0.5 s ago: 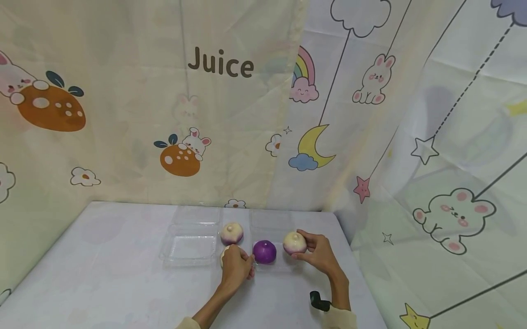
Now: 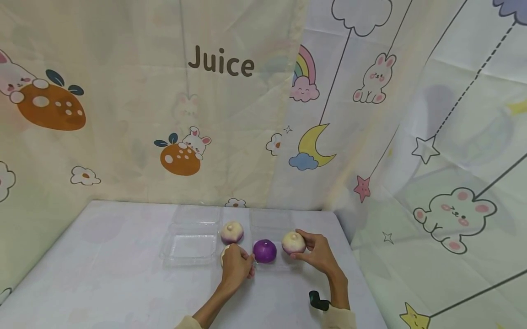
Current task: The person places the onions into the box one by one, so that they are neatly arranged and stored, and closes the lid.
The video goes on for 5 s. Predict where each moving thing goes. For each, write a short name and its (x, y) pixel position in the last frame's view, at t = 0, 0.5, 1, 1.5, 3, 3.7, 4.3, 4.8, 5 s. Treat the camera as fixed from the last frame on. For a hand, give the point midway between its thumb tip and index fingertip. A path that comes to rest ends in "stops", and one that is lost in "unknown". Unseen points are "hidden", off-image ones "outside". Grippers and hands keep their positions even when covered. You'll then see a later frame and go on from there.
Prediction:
white and purple onion: (293, 243) (292, 243) (291, 244) (289, 246) (287, 249) stops
right hand: (295, 245) (294, 245) (292, 246) (291, 247) (288, 250) (288, 250) (291, 247) (295, 231) (301, 225)

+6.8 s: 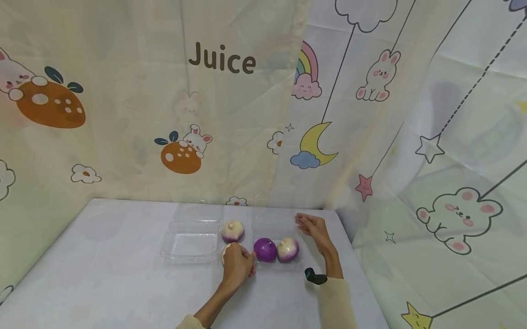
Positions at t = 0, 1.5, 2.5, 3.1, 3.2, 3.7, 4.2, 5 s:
right hand: (302, 218) (307, 216) (306, 219) (306, 224) (306, 224) (307, 227) (307, 229) (305, 233)

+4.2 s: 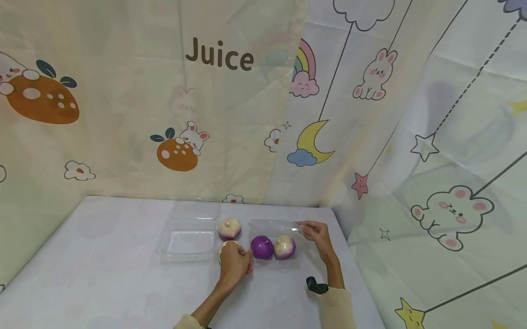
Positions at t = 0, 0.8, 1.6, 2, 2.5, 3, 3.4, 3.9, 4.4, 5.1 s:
right hand: (303, 227) (302, 230) (300, 233) (299, 233) (298, 234) (298, 235) (299, 235) (302, 244) (301, 256) (301, 258)

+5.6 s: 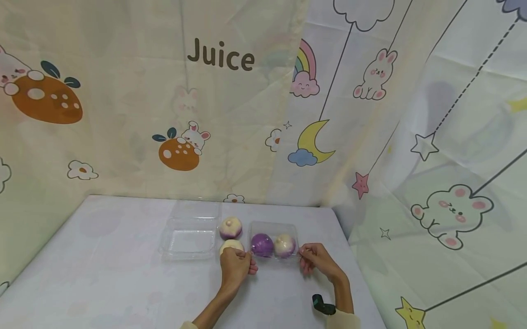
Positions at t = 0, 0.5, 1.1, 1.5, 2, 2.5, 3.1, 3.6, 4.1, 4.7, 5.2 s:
left hand: (253, 257) (252, 257) (254, 251) (254, 249) (255, 250) (246, 248) (209, 235) (163, 234) (150, 236) (155, 245) (155, 250)
right hand: (301, 257) (301, 258) (302, 252) (301, 249) (302, 249) (303, 247) (308, 240) (308, 233) (295, 228) (279, 227) (271, 228)

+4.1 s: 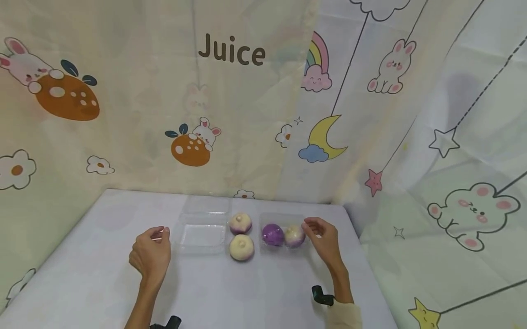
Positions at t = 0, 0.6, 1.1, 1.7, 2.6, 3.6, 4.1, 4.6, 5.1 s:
left hand: (163, 229) (168, 238) (168, 243) stops
right hand: (305, 226) (289, 223) (281, 225) (268, 230) (247, 243) (242, 249) stops

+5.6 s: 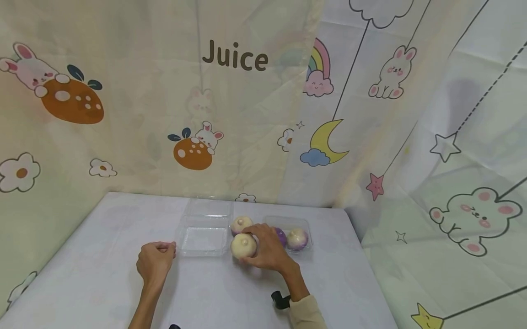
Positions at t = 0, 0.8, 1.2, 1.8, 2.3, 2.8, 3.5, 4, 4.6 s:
white and purple onion: (244, 247) (242, 243) (240, 242) (234, 241) (232, 241) (229, 240) (221, 239) (217, 239) (212, 238)
right hand: (241, 248) (241, 245) (238, 244) (233, 243) (230, 243) (228, 242) (220, 240) (215, 240) (210, 239)

